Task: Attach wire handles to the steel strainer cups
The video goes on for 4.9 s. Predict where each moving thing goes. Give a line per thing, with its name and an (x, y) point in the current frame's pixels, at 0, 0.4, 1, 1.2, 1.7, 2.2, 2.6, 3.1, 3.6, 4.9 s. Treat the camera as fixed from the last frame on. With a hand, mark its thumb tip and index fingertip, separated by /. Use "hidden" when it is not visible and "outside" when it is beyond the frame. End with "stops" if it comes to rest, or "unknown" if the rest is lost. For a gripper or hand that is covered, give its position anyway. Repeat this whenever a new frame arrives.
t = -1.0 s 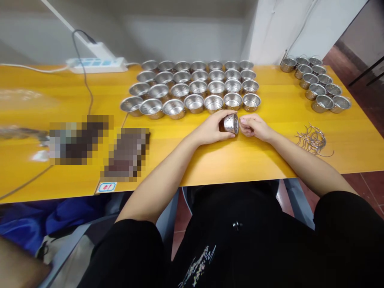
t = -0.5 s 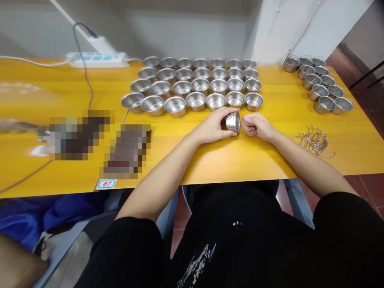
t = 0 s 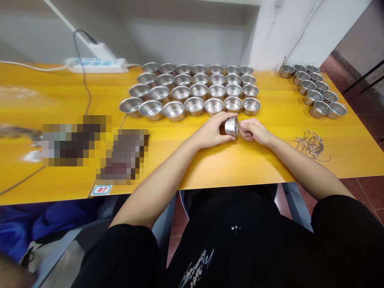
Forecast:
left hand: (234, 140)/(237, 116) (236, 140)/(238, 116) (232, 140)/(238, 119) (234, 141)/(236, 117) (235, 136)/(235, 113) (238, 130)/(234, 109) (238, 130)/(233, 112) (241, 132)/(232, 116) stops
right hand: (234, 125)/(248, 130) (234, 128)/(249, 133) (230, 132)/(241, 140) (232, 129)/(238, 139) (240, 120)/(237, 130) (234, 128)/(233, 135) (231, 130)/(231, 140) (228, 134)/(230, 142) stops

